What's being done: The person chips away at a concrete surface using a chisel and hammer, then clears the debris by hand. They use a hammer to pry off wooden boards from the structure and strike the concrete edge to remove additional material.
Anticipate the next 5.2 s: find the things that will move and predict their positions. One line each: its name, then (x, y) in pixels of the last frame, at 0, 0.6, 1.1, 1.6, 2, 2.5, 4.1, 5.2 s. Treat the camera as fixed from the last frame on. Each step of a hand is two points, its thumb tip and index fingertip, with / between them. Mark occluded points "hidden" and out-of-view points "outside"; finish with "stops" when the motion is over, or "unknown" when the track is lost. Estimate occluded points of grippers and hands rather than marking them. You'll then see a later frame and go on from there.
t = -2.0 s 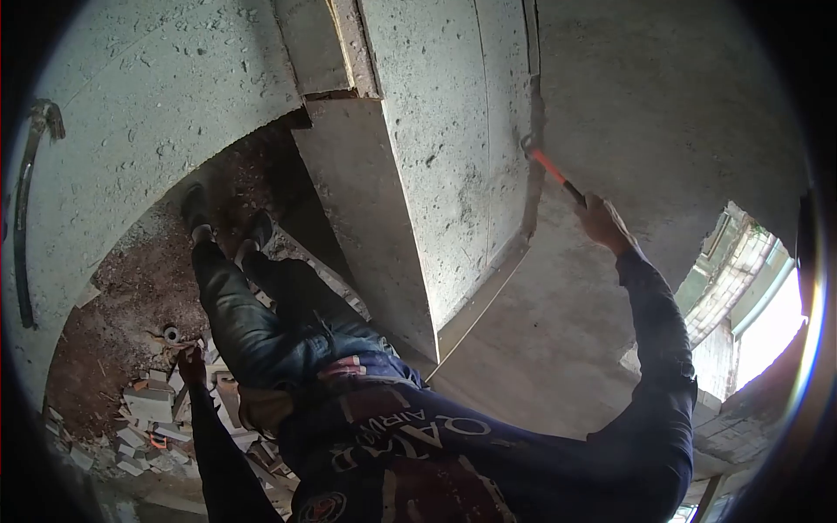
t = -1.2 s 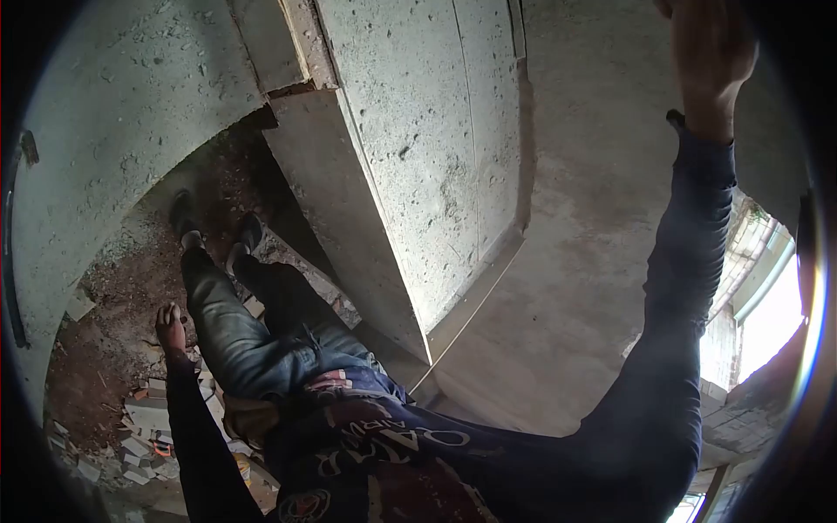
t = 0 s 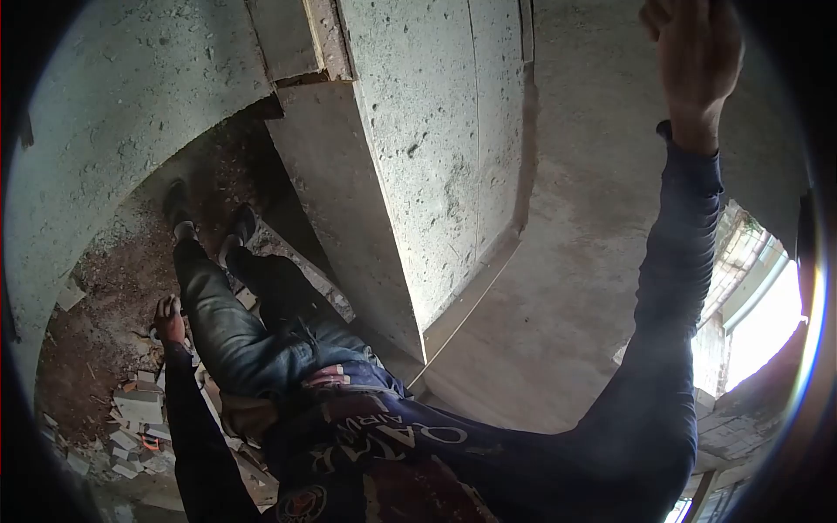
orange-handled claw hammer: (552, 117) (562, 91) (572, 64) (554, 159) (544, 120) (704, 11) (593, 7) (574, 39)
left hand: (174, 302)/(170, 297) (169, 295)/(165, 290) (182, 311)/(181, 309) (174, 326)/(171, 326) (168, 288)/(167, 285) (169, 277)/(170, 276) (177, 315)/(173, 311) (181, 315)/(181, 315)
right hand: (648, 20)/(632, 27) (622, 12)/(613, 34) (585, 120)/(587, 132) (562, 201)/(569, 211) (552, 158)/(561, 160) (601, 49)/(588, 51) (593, 53)/(597, 61) (592, 83)/(594, 106)

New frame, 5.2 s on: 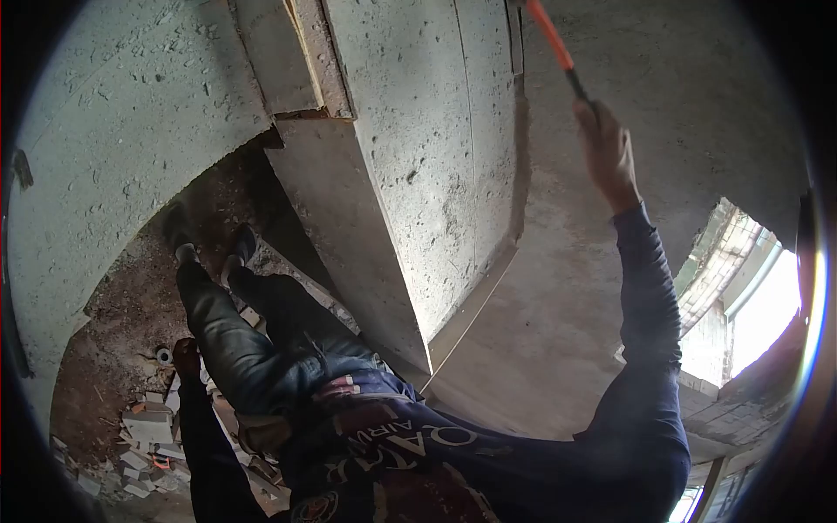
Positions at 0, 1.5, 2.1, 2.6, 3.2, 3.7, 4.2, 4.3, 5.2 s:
orange-handled claw hammer: (562, 58) (540, 204) (523, 241) (530, 225) (447, 211) (404, 193) stops
left hand: (189, 337)/(189, 337) (183, 344)/(185, 344) (180, 338)/(182, 336) (185, 326)/(182, 325) (162, 315)/(166, 290) (376, 141)/(390, 110) (374, 118)/(382, 90) (398, 84)/(404, 64) outside
right hand: (581, 102)/(583, 122) (547, 212)/(554, 228) (536, 252)/(547, 268) (538, 247)/(546, 258) (462, 266)/(463, 270) (508, 232)/(514, 246) (522, 138)/(522, 157) (523, 113)/(522, 126) (493, 252)/(499, 271)

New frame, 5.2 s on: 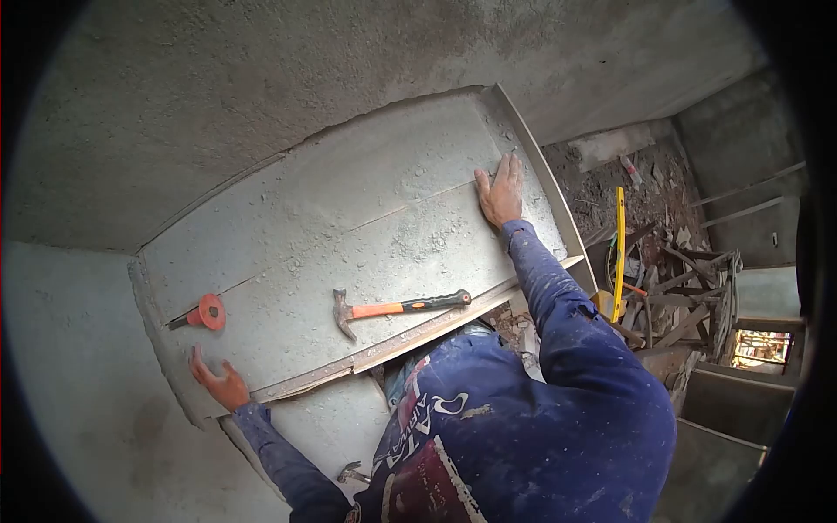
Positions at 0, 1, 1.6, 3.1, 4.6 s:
chisel with orange hand guard: (200, 315) (342, 480) (308, 466) stops
left hand: (221, 363)/(197, 347) (354, 479)/(336, 480) (319, 466)/(297, 463) (176, 372)/(179, 390) (190, 385)/(177, 387)
right hand: (475, 171)/(504, 152) (227, 301)/(217, 255) (294, 298)/(274, 239) (164, 355)/(153, 329) (182, 384)/(173, 378)

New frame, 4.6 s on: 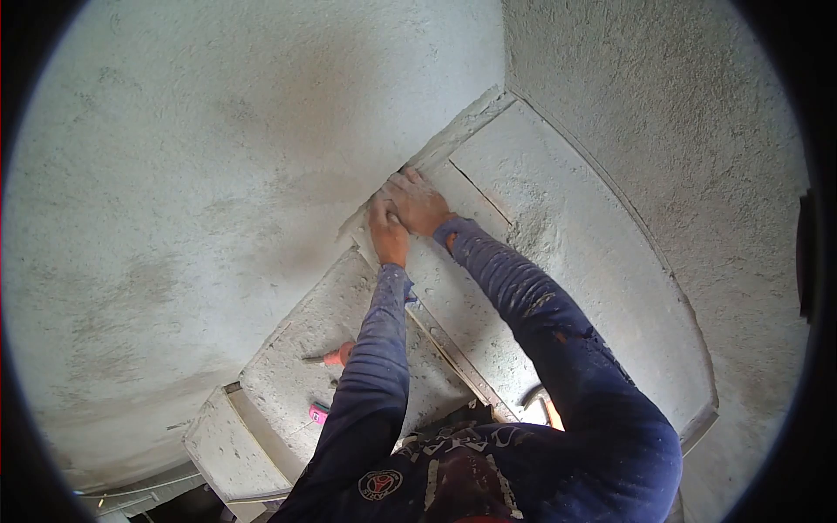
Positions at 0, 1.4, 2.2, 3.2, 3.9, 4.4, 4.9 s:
orange-handled claw hammer: (547, 411) (547, 411) (547, 411) (547, 411) (547, 411) (558, 414) (636, 447)
handful of concrete debris: (530, 225) (491, 232) (522, 273) (532, 449) hidden hidden hidden
left hand: (390, 213)/(375, 190) (471, 234)/(441, 202) (467, 277)/(484, 249) (511, 480)/(526, 469) (514, 494)/(524, 485) (466, 433)/(468, 421) (458, 231)/(445, 197)
right hand: (388, 204)/(387, 184) (469, 250)/(483, 190) (511, 267)/(492, 255) (526, 483)/(519, 477) (522, 485)/(535, 477) (554, 464)/(571, 459) (617, 464)/(627, 466)

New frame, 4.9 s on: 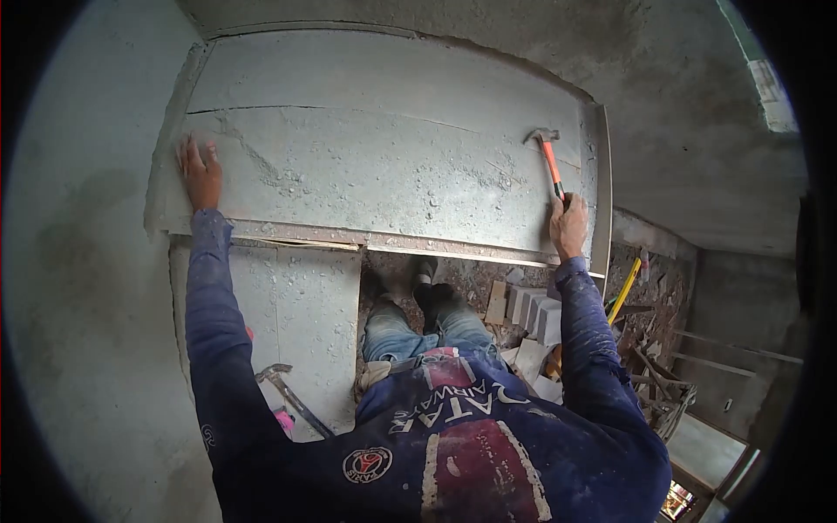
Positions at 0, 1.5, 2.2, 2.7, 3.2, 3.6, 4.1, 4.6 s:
left hand: (213, 143)/(191, 132) (270, 261)/(243, 255) (295, 258)/(291, 254) (443, 289)/(447, 286) (500, 307)/(511, 297) (559, 358)/(554, 340) (410, 378)/(405, 373) (399, 316)/(394, 314)
right hand: (555, 201)/(567, 195) (270, 202)/(248, 179) (338, 171)/(356, 168) (458, 295)/(472, 290) (517, 351)/(514, 328) (577, 349)/(550, 347) (509, 361)/(511, 360) (483, 329)/(484, 329)

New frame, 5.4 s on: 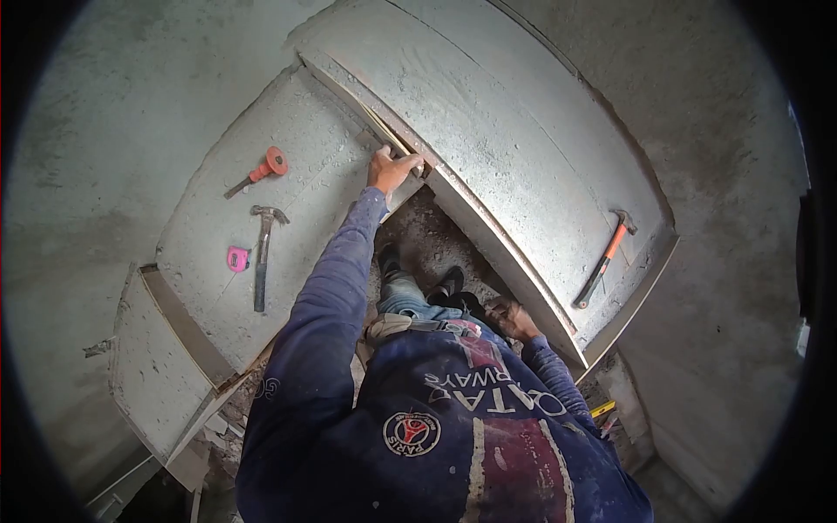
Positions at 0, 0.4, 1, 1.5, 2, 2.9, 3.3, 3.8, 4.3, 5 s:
thin plywood formwork board: (366, 115) (357, 109) (356, 106) (350, 102) (347, 101) (346, 101) (340, 100) (345, 102) (348, 101) (353, 103)
left hand: (419, 158)/(392, 150) (414, 155)/(393, 153) (426, 158)/(402, 152) (407, 142)/(376, 136) (401, 140)/(386, 139) (385, 137)/(378, 149) (370, 147)/(362, 150) (361, 154)/(357, 155) (304, 64)/(296, 63) (316, 63)/(305, 69)
right hand: (488, 315)/(492, 307) (454, 286)/(462, 279) (414, 173)/(423, 168) (408, 172)/(418, 166) (398, 160)/(410, 168) (373, 170)/(383, 175) (352, 167)/(363, 175) (338, 165)/(349, 175) (370, 172)/(383, 177) (382, 160)/(386, 162)

